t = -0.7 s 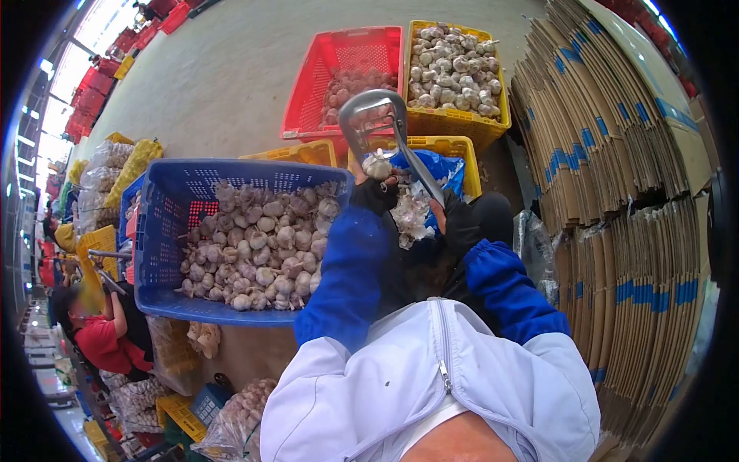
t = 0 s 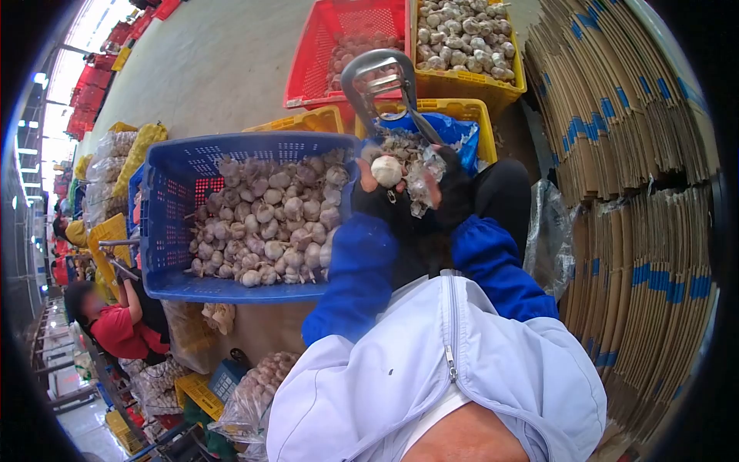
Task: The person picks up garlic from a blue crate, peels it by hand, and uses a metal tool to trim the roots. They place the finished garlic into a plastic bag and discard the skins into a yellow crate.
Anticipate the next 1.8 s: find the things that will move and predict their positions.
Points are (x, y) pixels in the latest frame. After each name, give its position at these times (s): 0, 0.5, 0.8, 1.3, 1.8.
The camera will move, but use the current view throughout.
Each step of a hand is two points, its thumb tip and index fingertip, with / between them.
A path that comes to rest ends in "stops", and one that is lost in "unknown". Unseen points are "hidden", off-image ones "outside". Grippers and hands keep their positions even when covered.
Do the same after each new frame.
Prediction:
white garlic bulb: (387, 171) (400, 189) (514, 203) hidden hidden
white garlic bulb: hidden hidden hidden (304, 190) (378, 137)
left hand: (359, 155)/(388, 153) (382, 190)/(397, 182) (327, 188)/(325, 182) (299, 190)/(308, 181) (357, 133)/(382, 127)
right hand: (422, 170)/(434, 156) (402, 184)/(395, 178) (505, 212)/(511, 186) (536, 205)/(542, 193) (445, 169)/(451, 153)

